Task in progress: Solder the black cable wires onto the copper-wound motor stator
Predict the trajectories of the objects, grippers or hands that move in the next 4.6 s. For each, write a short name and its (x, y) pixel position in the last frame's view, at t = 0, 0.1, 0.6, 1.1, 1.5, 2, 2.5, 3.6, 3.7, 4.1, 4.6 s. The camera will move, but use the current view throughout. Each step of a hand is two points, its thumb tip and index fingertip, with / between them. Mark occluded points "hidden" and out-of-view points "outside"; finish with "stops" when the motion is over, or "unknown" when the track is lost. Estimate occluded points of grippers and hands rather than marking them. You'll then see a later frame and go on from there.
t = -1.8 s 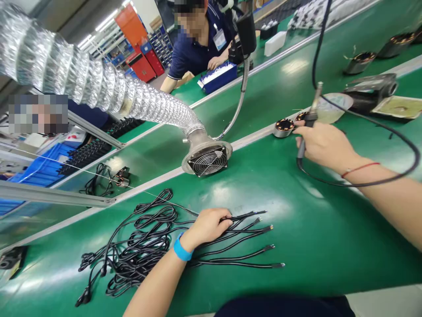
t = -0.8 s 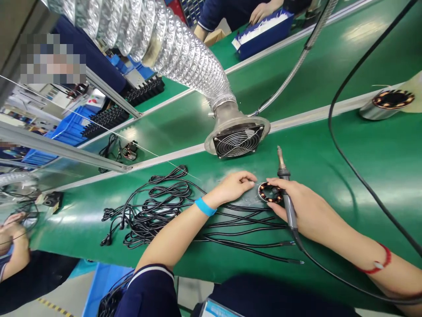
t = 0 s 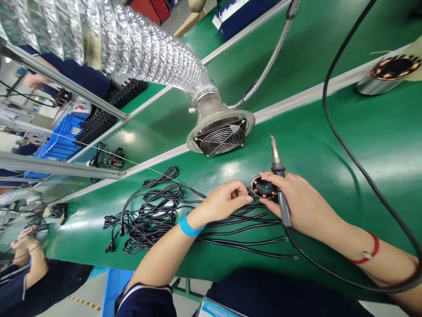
soldering iron: (280, 182) (280, 182) (282, 182) (291, 178) (311, 198) (290, 190) (291, 194) (328, 214) stops
copper-wound motor stator: (264, 188) (264, 188) (267, 187) (274, 183) stops
black power cable: (198, 193) (198, 192) (201, 195) (200, 195) (197, 193) (194, 193) (195, 195) (206, 190) stops
thin solder wire: (148, 168) (149, 167) (149, 171) (152, 158) (144, 169) (140, 174) (144, 175) (157, 178) (158, 176) stops
left hand: (253, 197)/(243, 199) (248, 191)/(245, 196) (259, 204)/(249, 205) (260, 209)/(258, 203) (250, 203)/(244, 203) (249, 186)/(246, 206) (265, 198)/(252, 200) (255, 177)/(254, 183) stops
right hand: (262, 195)/(258, 178) (261, 194)/(257, 178) (265, 192)/(260, 176) (275, 189)/(266, 167) (276, 198)/(276, 173) (254, 194)/(264, 169) (260, 196)/(264, 177) (303, 208)/(300, 202) (303, 208)/(300, 202) (306, 210)/(302, 200) (305, 209)/(300, 199)

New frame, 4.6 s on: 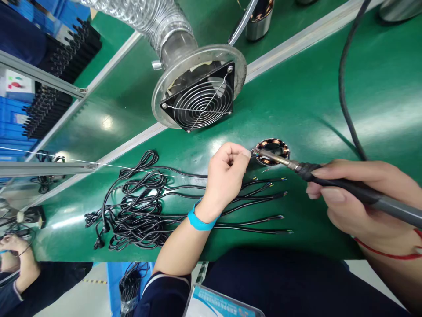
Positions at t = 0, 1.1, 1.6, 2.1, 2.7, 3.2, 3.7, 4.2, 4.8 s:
soldering iron: (346, 188) (345, 151) (297, 153) (296, 150) (299, 161) (353, 212) (345, 211) (342, 199) (311, 170)
black power cable: (190, 174) (189, 175) (188, 176) (186, 178) (185, 181) (189, 181) stops
thin solder wire: (122, 167) (122, 166) (117, 165) (110, 145) (106, 160) (120, 166) (125, 169) (125, 169) (118, 167)
left hand: (247, 152)/(247, 159) (245, 151)/(247, 158) (246, 151)/(244, 158) (254, 154)/(261, 158) (246, 158)/(245, 163) (251, 163)/(250, 170) (250, 162)/(249, 170) (250, 162)/(249, 169) (247, 161)/(247, 166)
right hand: (311, 184)/(306, 172) (292, 156)/(288, 122) (266, 156)/(265, 125) (262, 155)/(264, 125) (266, 157)/(263, 127) (306, 201)/(317, 195) (302, 200)/(310, 197) (301, 189)/(300, 175) (278, 163)/(270, 136)

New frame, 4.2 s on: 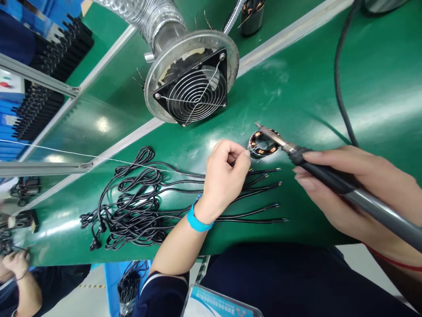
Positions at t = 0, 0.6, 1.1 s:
soldering iron: (333, 179) (303, 154) (289, 155)
thin solder wire: (119, 161) (111, 159) (110, 145)
left hand: (245, 152)/(244, 159) (242, 151)/(242, 156) (251, 153)/(254, 159)
right hand: (295, 173)/(292, 158) (271, 150)/(263, 123) (260, 153)/(256, 125)

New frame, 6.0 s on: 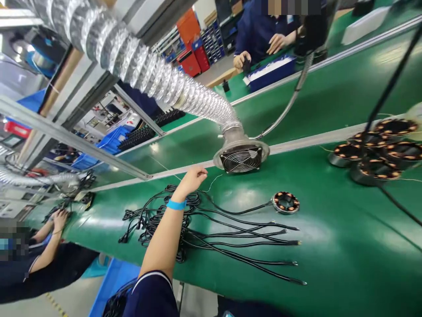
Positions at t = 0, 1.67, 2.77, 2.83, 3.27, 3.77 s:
thin solder wire: (165, 167) (212, 142) hidden hidden hidden hidden
left hand: (207, 175)/(210, 174) (328, 165)/(331, 170) (371, 147)/(383, 149) (370, 147)/(384, 149) (375, 144)/(381, 149) (375, 143)/(385, 138)

